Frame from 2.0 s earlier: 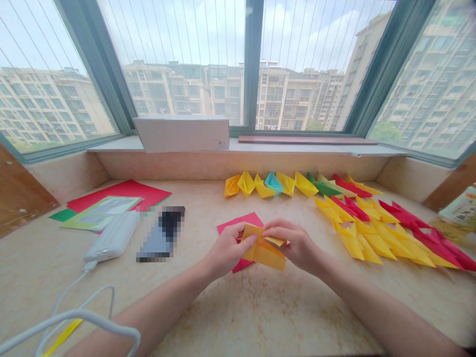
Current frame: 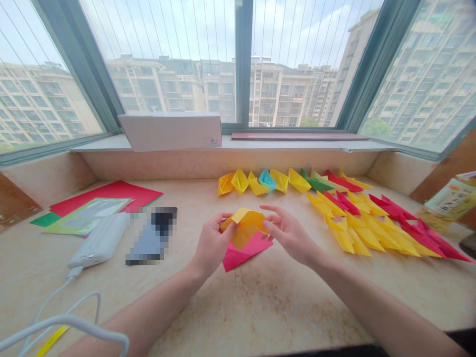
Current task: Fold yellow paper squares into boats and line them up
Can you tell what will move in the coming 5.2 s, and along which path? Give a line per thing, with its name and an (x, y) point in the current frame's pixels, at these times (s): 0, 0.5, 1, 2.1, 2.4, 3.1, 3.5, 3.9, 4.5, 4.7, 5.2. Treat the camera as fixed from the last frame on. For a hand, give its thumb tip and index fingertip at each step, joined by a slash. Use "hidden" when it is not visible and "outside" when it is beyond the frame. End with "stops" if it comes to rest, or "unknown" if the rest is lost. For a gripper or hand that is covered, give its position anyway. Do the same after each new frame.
folded yellow paper boat: (245, 226) (250, 220) (246, 217) (248, 221) (246, 224) (239, 227) (238, 221) (241, 225) (251, 238) (250, 234) (253, 231)
left hand: (242, 221)/(239, 218) (253, 233)/(245, 217) (248, 227)/(245, 224) (249, 230)/(256, 228) (248, 228)/(254, 228) (245, 224)/(249, 229) (243, 219)/(246, 224) (250, 225)/(254, 227) (254, 233)/(245, 223) (250, 229)/(243, 222) (246, 234)/(247, 220)
right hand: (263, 224)/(259, 210) (262, 225)/(254, 221) (262, 230)/(265, 213) (262, 238)/(250, 232) (262, 237)/(247, 228) (257, 240)/(241, 232) (263, 225)/(256, 219) (251, 230)/(256, 225) (257, 234)/(255, 238) (257, 228)/(258, 231) (257, 227)/(260, 231)

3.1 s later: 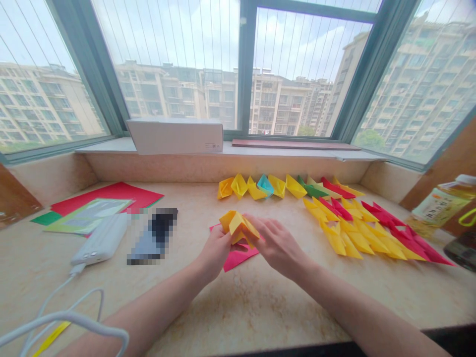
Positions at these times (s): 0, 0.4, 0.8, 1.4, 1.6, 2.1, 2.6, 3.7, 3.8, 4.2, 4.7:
folded yellow paper boat: (239, 227) (238, 221) (241, 225) (249, 238) (248, 234) (252, 231) (253, 230) (254, 234) (255, 236) (258, 242) (259, 253)
left hand: (244, 224)/(248, 229) (243, 220)/(246, 225) (250, 225)/(252, 228) (252, 233)/(244, 224) (249, 229)/(243, 223) (245, 234)/(246, 221) (247, 229)/(246, 217) (253, 234)/(253, 219) (252, 230)/(254, 221) (255, 237)/(253, 237) (258, 244)/(255, 260)
right hand: (255, 240)/(240, 232) (261, 225)/(255, 220) (250, 230)/(254, 226) (255, 235)/(253, 238) (255, 228)/(256, 232) (256, 227)/(258, 232) (258, 224)/(254, 226) (257, 228)/(256, 230) (258, 228)/(256, 230) (260, 229)/(260, 233) (258, 236)/(258, 241)

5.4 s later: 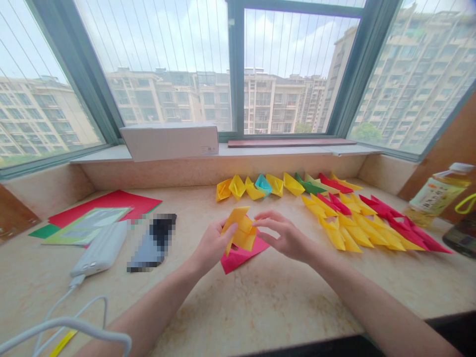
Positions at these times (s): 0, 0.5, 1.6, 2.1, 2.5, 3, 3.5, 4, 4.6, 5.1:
folded yellow paper boat: (240, 230) (245, 232) (250, 238) (245, 241) (255, 248) (247, 238) (254, 237) (254, 231) (252, 232) (249, 231)
left hand: (242, 224)/(244, 224) (243, 225)/(244, 224) (252, 233)/(252, 230) (250, 232)/(252, 233) (257, 240)/(257, 250) (247, 229)/(246, 229) (253, 231)/(254, 233) (250, 233)/(253, 230) (247, 227)/(249, 223) (243, 223)/(244, 223)
right hand: (260, 237)/(252, 229) (263, 227)/(259, 227) (257, 223)/(255, 221) (256, 240)/(247, 238) (255, 233)/(257, 229) (255, 229)/(255, 214) (261, 228)/(255, 219) (267, 223)/(260, 216) (269, 228)/(261, 214) (261, 224)/(254, 214)

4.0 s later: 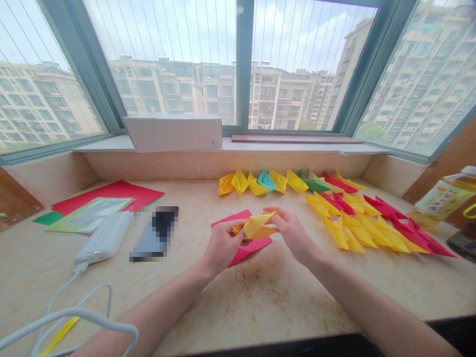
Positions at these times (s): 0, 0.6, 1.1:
left hand: (252, 229)/(256, 225) (250, 222)/(251, 218) (247, 217)/(246, 218)

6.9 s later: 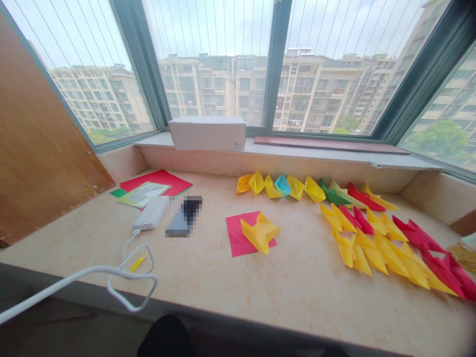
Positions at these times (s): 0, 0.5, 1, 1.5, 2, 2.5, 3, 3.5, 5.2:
orange and white tissue pack: hidden hidden hidden (243, 223) (241, 225) (238, 227) (232, 214) (232, 222) hidden

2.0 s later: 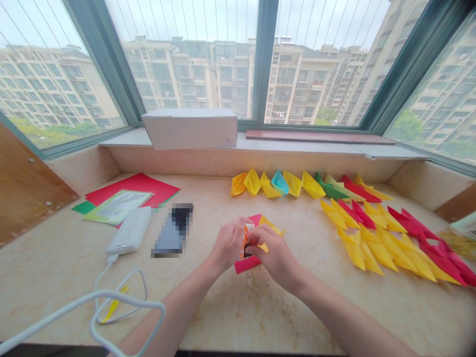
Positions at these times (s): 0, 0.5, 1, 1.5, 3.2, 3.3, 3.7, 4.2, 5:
orange and white tissue pack: (248, 241) (248, 249) (239, 233) (240, 245) hidden hidden (180, 197) stops
white tissue: hidden hidden hidden hidden (268, 247) (270, 246) (268, 266) (257, 263) (260, 298)
left hand: (246, 219)/(254, 231) (248, 222)/(258, 234) (228, 215)/(238, 212) (246, 254)/(244, 232) unknown
right hand: (249, 245)/(247, 247) (255, 251)/(249, 257) (251, 255)/(250, 260) (252, 235)/(252, 236) (284, 237)/(280, 233) (286, 236)/(282, 234) (285, 246)/(282, 248) (271, 262)/(271, 260) (274, 299)/(267, 255)

